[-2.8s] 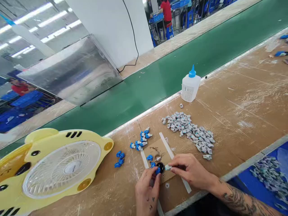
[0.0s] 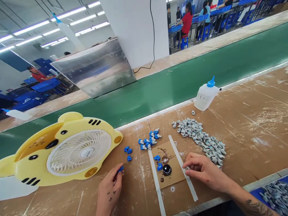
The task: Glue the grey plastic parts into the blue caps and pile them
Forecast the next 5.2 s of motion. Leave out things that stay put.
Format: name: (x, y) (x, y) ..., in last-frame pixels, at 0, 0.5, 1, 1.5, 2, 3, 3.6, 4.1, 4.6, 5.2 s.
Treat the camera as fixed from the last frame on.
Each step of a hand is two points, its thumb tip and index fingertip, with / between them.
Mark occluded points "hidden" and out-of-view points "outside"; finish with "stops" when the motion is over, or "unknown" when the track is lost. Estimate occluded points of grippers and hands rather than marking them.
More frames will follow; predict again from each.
blue plastic cap: (121, 169) (154, 182) (162, 172) (166, 171) (167, 172) (161, 168) (142, 149) hidden hidden hidden
small grey plastic part: (188, 168) (181, 170) (180, 172) (179, 171) (172, 169) (165, 169) (145, 146) hidden hidden hidden
blue plastic cap: (129, 158) (129, 158) (129, 158) (129, 158) (129, 158) (129, 158) (131, 158) (132, 158) (133, 171) (164, 171)
small grey plastic part: hidden hidden hidden hidden hidden hidden hidden (198, 177) (180, 172) (178, 170)
left hand: (122, 170)/(123, 165) (153, 183)/(152, 179) (162, 176)/(158, 167) (163, 173)/(167, 168) (165, 174)/(161, 167) (166, 170)/(162, 163) (143, 150)/(142, 146) (134, 158)/(134, 155) (132, 175)/(130, 172) (164, 172)/(167, 167)
right hand: (183, 170)/(182, 172) (178, 171)/(180, 174) (179, 169)/(177, 174) (180, 171)/(176, 174) (174, 171)/(168, 171) (168, 170)/(162, 172) (216, 166)/(208, 171) (198, 179)/(195, 180) (179, 173)/(179, 174) (179, 169)/(176, 172)

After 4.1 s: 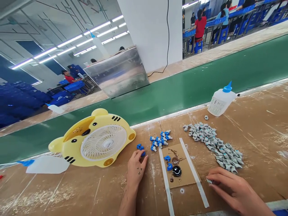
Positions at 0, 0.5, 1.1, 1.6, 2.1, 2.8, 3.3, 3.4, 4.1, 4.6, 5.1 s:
blue plastic cap: (144, 154) (144, 166) (173, 171) (173, 171) (176, 170) (160, 155) (154, 142) hidden hidden hidden hidden
small grey plastic part: (209, 181) (190, 173) (188, 171) (183, 169) (180, 171) (164, 156) (157, 144) hidden hidden hidden hidden
blue plastic cap: hidden (139, 145) (139, 145) (139, 145) (139, 145) (139, 145) (139, 145) (139, 145) (135, 152) (173, 170) (175, 172)
small grey plastic part: hidden hidden hidden hidden hidden hidden (216, 163) (215, 162) (197, 171) (193, 172) (189, 171)
left hand: (146, 155)/(146, 152) (144, 168)/(142, 166) (174, 171)/(176, 168) (175, 172)/(171, 168) (178, 172)/(173, 170) (163, 158)/(159, 153) (155, 145)/(153, 141) (148, 147)/(147, 143) (138, 152)/(136, 149) (174, 173)/(174, 168) (174, 173)/(177, 169)
right hand: (210, 182)/(206, 183) (189, 174)/(189, 175) (189, 170)/(186, 173) (185, 169)/(182, 172) (182, 172)/(178, 175) (197, 167)/(191, 166) (226, 167)/(217, 166) (226, 167)/(216, 165) (196, 172)/(190, 169) (192, 172)/(186, 172) (190, 172)/(186, 173)

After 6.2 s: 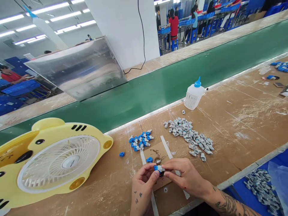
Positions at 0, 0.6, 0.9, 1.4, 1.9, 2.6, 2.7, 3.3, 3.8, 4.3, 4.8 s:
blue plastic cap: (122, 154) (122, 156) (124, 163) (130, 177) (135, 187) (154, 175) (156, 174) (157, 174) (157, 175) (156, 176) hidden
small grey plastic part: hidden hidden hidden (173, 171) (173, 170) (171, 170) (171, 170) (169, 172) (164, 172) (159, 177) (140, 145)
left hand: (158, 170)/(154, 166) (125, 157)/(124, 151) (124, 157)/(124, 154) (126, 182)/(125, 179) (134, 189)/(134, 177) (156, 177)/(156, 171) (157, 177)/(158, 171) (157, 174)/(161, 171) (158, 177)/(155, 173) (160, 180)/(158, 176) (139, 155)/(131, 138)
right hand: (163, 172)/(158, 169) (197, 156)/(188, 160) (189, 160)/(180, 163) (170, 174)/(166, 173) (171, 170)/(168, 171) (170, 169)/(167, 172) (171, 170)/(167, 172) (169, 172)/(167, 175) (164, 173)/(162, 176) (160, 180)/(158, 183) (140, 146)/(140, 148)

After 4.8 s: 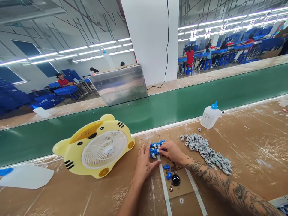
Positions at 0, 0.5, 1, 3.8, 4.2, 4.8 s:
pile of assembled blue and grey parts: (156, 149) (163, 141) (158, 121) hidden hidden hidden
left hand: (156, 160)/(151, 143) (165, 147)/(161, 135) (159, 121)/(156, 117) outside outside unknown
right hand: (158, 151)/(158, 153) (168, 148)/(163, 140) (161, 121)/(161, 118) outside outside outside

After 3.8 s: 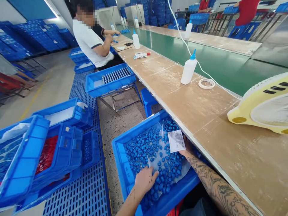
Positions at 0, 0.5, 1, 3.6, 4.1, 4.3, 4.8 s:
handful of blue caps: hidden hidden hidden (154, 155) (143, 163) (157, 155) (252, 145)
blue crate of caps: (155, 162) (155, 162) (155, 162) (151, 157) stops
left hand: (154, 170)/(153, 168) (147, 145)/(142, 141) (119, 147)/(114, 145) (152, 153)/(159, 151) (135, 162)/(143, 154) (146, 149)/(151, 141) (251, 137)/(244, 134)
right hand: (172, 142)/(172, 137) (167, 153)/(166, 144) (174, 177)/(173, 173) (154, 152)/(153, 148) (139, 172)/(140, 161) (163, 173)/(163, 153) (284, 153)/(266, 143)

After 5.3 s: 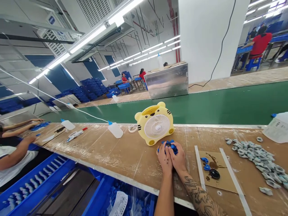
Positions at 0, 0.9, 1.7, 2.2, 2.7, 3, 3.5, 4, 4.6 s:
handful of blue caps: (171, 148) (170, 157) stops
handful of blue caps: hidden hidden hidden outside outside outside (134, 190) (166, 150) (175, 154)
left hand: (166, 147)/(169, 142) (181, 175)/(170, 151) outside outside unknown
right hand: (170, 147)/(169, 145) (175, 144)/(171, 142) outside/(141, 212) outside outside outside (133, 181)/(127, 185) (167, 146)/(163, 145) (176, 149)/(174, 143)

